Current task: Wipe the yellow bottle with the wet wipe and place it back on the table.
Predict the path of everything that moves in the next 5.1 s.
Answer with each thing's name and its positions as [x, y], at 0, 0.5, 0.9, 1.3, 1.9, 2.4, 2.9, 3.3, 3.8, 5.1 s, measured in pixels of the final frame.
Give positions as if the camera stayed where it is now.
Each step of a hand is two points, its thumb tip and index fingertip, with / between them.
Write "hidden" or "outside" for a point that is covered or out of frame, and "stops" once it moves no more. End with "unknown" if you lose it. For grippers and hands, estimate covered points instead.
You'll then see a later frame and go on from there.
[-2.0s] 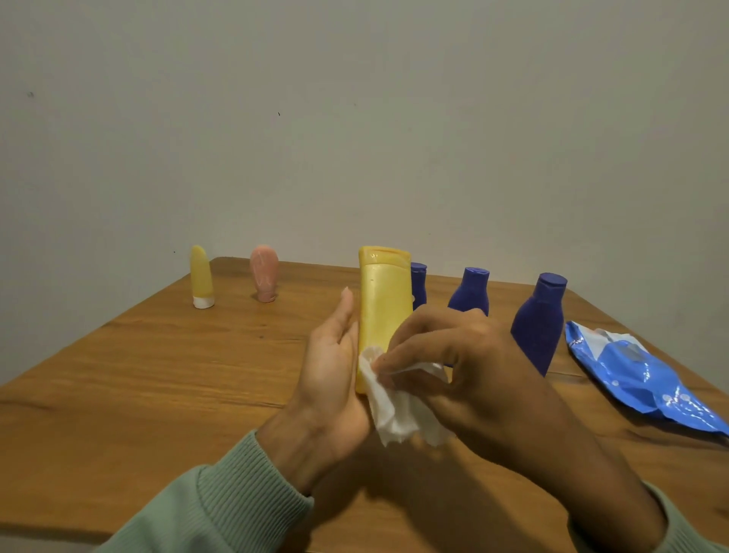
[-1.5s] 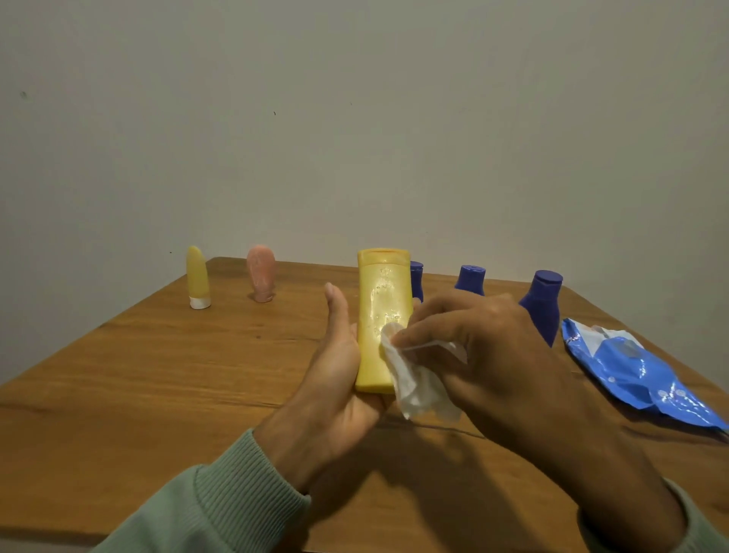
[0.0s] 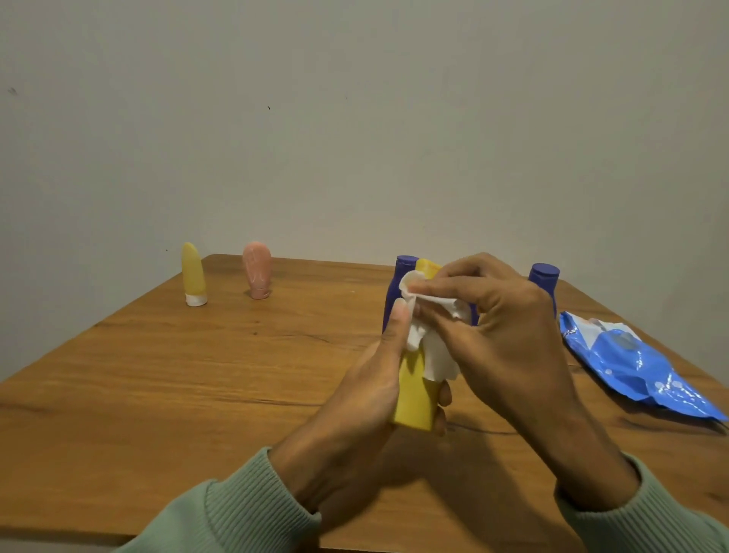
large flat yellow bottle: [423, 345] [409, 333] [401, 326] [382, 316] [376, 309] [374, 314] [391, 319] [383, 319] [384, 317] [423, 350]
white wet wipe: [431, 326] [423, 341] [406, 343] [405, 380] [411, 341] [403, 364] [396, 372] [392, 365] [392, 372] [440, 303]
left hand: [409, 300]/[455, 338] [399, 299]/[445, 318] [383, 288]/[439, 313] [360, 283]/[421, 302] [350, 278]/[413, 290] [347, 280]/[408, 293] [374, 289]/[427, 317] [364, 286]/[417, 305] [368, 284]/[422, 306] [420, 320]/[444, 343]
right hand: [413, 307]/[411, 278] [403, 319]/[396, 295] [400, 345]/[383, 324] [390, 370]/[371, 349] [401, 328]/[396, 301] [398, 346]/[382, 326] [390, 357]/[372, 334] [382, 347]/[373, 322] [382, 349]/[374, 333] [440, 282]/[442, 263]

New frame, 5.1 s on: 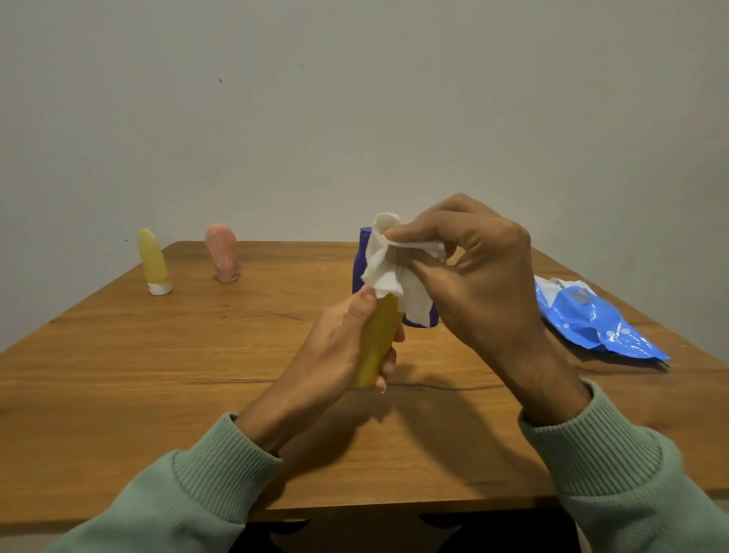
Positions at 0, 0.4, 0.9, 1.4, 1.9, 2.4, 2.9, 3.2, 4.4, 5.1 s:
large flat yellow bottle: [383, 315] [381, 295] [381, 305] [368, 298] [384, 311] [354, 287] [375, 296] [369, 283] [371, 291] [371, 312]
white wet wipe: [396, 268] [400, 260] [395, 258] [415, 251] [413, 250] [431, 241] [445, 222] [442, 268] [440, 280] [425, 316]
left hand: [377, 286]/[404, 308] [384, 293]/[403, 319] [372, 278]/[398, 312] [352, 258]/[418, 288] [375, 272]/[420, 314] [336, 247]/[409, 267] [360, 270]/[421, 292] [396, 307]/[398, 286] [367, 312]/[388, 269] [373, 322]/[395, 292]
right hand: [395, 247]/[396, 228] [401, 235]/[414, 220] [396, 237]/[402, 217] [412, 223]/[419, 203] [409, 226]/[413, 211] [428, 213]/[435, 198] [447, 196]/[446, 182] [435, 243]/[433, 226] [429, 258]/[417, 238] [409, 301]/[382, 280]

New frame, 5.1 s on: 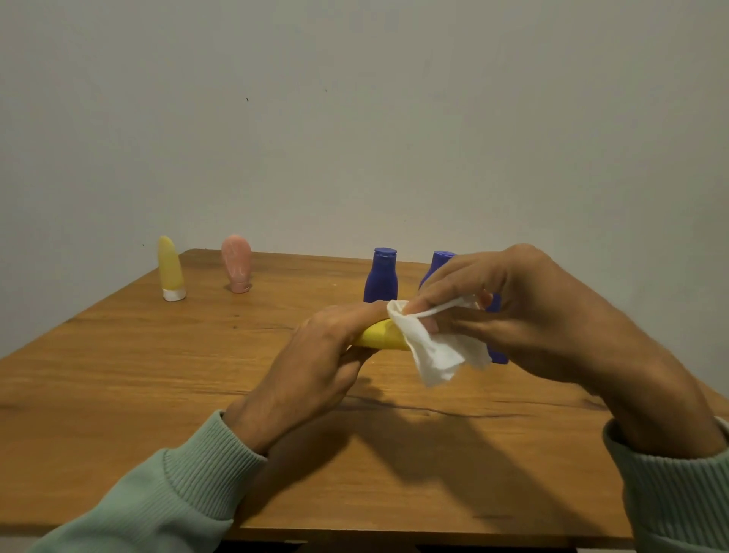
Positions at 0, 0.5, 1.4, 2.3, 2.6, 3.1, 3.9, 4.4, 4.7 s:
large flat yellow bottle: [384, 334] [392, 334] [381, 336] [384, 334] [392, 341] [386, 351] [386, 344] [395, 334] [391, 338]
white wet wipe: [439, 342] [466, 338] [429, 341] [430, 294] [437, 278] [416, 295] [427, 289] [420, 294] [425, 299]
left hand: [385, 343]/[408, 315] [385, 345]/[412, 302] [386, 347]/[416, 330] [414, 340]/[412, 309] [421, 340]/[426, 312] [425, 350]/[418, 323] [420, 344]/[425, 320] [414, 302]/[433, 293] [400, 292]/[430, 293]
right hand: [424, 326]/[398, 304] [450, 324]/[427, 307] [414, 327]/[390, 303] [424, 277]/[415, 252] [432, 252]/[429, 219] [411, 276]/[405, 253] [423, 265]/[415, 242] [417, 273]/[420, 254] [413, 272]/[414, 252]

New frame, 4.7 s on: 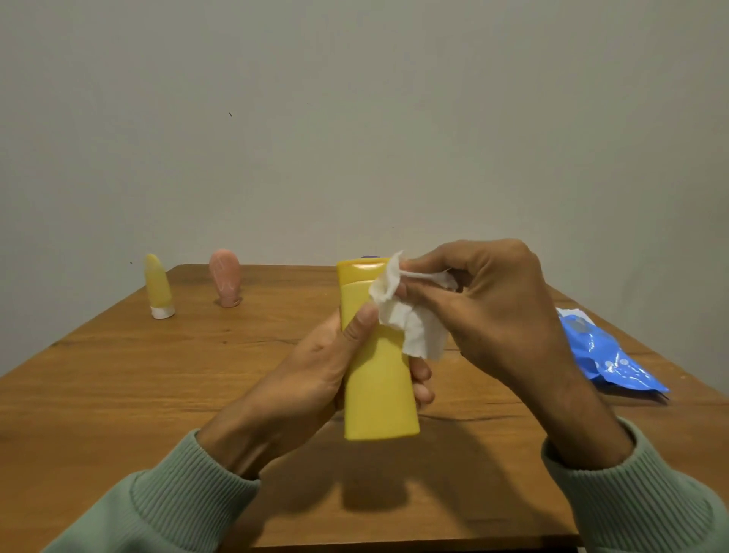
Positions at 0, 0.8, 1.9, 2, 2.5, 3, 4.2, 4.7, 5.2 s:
large flat yellow bottle: [376, 348] [365, 351] [350, 334] [366, 346] [334, 325] [333, 327] [334, 358] [346, 358] [348, 351]
white wet wipe: [408, 307] [380, 332] [371, 370] [378, 332] [361, 359] [371, 386] [368, 396] [363, 398] [372, 387]
left hand: [381, 302]/[413, 300] [337, 286]/[398, 324] [322, 276]/[380, 315] [336, 285]/[390, 314] [308, 268]/[360, 303] [304, 271]/[357, 298] [327, 319]/[356, 346] [343, 305]/[381, 337] [335, 296]/[388, 323]
right hand: [394, 281]/[395, 261] [376, 322]/[367, 302] [352, 352]/[343, 335] [362, 312]/[355, 294] [345, 345]/[331, 325] [351, 363]/[336, 346] [357, 405]/[330, 384] [343, 387]/[320, 369] [354, 370]/[334, 354]

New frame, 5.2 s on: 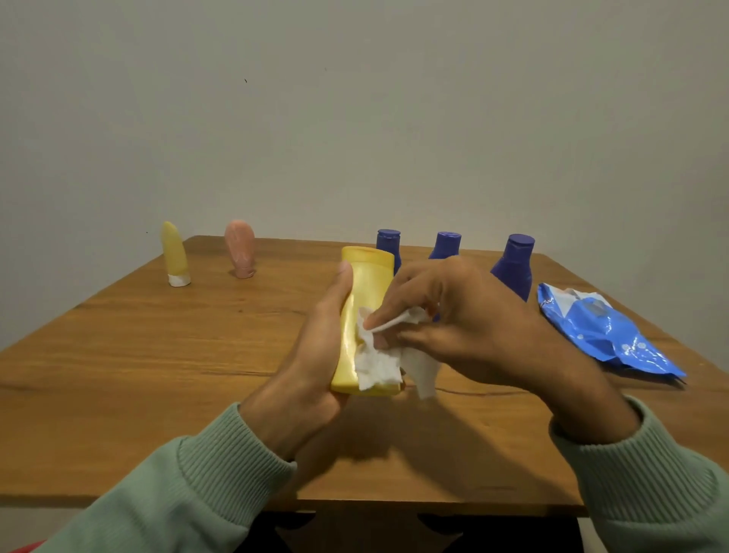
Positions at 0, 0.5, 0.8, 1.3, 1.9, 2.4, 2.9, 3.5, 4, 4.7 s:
large flat yellow bottle: [366, 320] [368, 313] [383, 325] [368, 311] [345, 291] [358, 307] [379, 309] [340, 297] [340, 295] [343, 290]
white wet wipe: [391, 353] [377, 365] [397, 288] [381, 318] [397, 351] [398, 338] [404, 307] [393, 341] [342, 352] [417, 306]
left hand: [354, 265]/[406, 295] [338, 251]/[418, 299] [341, 257]/[435, 313] [340, 246]/[418, 285] [317, 250]/[374, 271] [383, 278]/[375, 279] [343, 247]/[412, 275] [352, 274]/[364, 288] [358, 306]/[371, 315] [362, 281]/[377, 282]
right hand: [373, 337]/[354, 320] [359, 349]/[339, 331] [388, 269]/[385, 244] [371, 300]/[361, 278] [384, 338]/[362, 320] [384, 326]/[369, 306] [396, 289]/[388, 274] [378, 331]/[359, 313] [340, 379]/[334, 347] [414, 313]/[402, 291]

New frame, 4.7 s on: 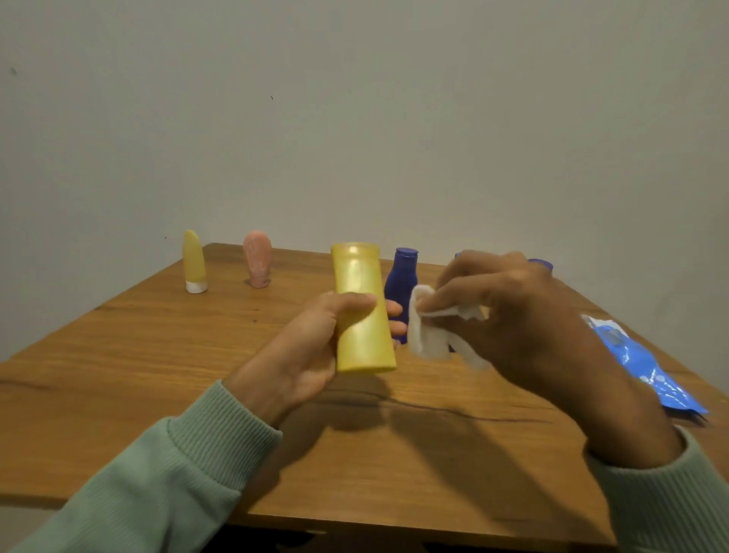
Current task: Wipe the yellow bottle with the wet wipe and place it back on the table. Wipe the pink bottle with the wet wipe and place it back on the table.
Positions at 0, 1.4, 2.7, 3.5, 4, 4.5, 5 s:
large flat yellow bottle: [362, 308] hidden [331, 279] stops
white wet wipe: [437, 328] [408, 351] [358, 331] [344, 339] [288, 333] [248, 323] [255, 312]
left hand: [382, 300]/[397, 301] [400, 353]/[410, 348] [348, 287]/[340, 263] [350, 294]/[341, 267] [287, 287]/[285, 274] [266, 285]/[236, 264] [273, 280]/[246, 258]
right hand: [434, 335]/[423, 312] [401, 342]/[385, 318] [361, 314]/[356, 303] [348, 322]/[342, 310] [293, 312]/[288, 304] [258, 303]/[250, 298] [260, 293]/[254, 289]

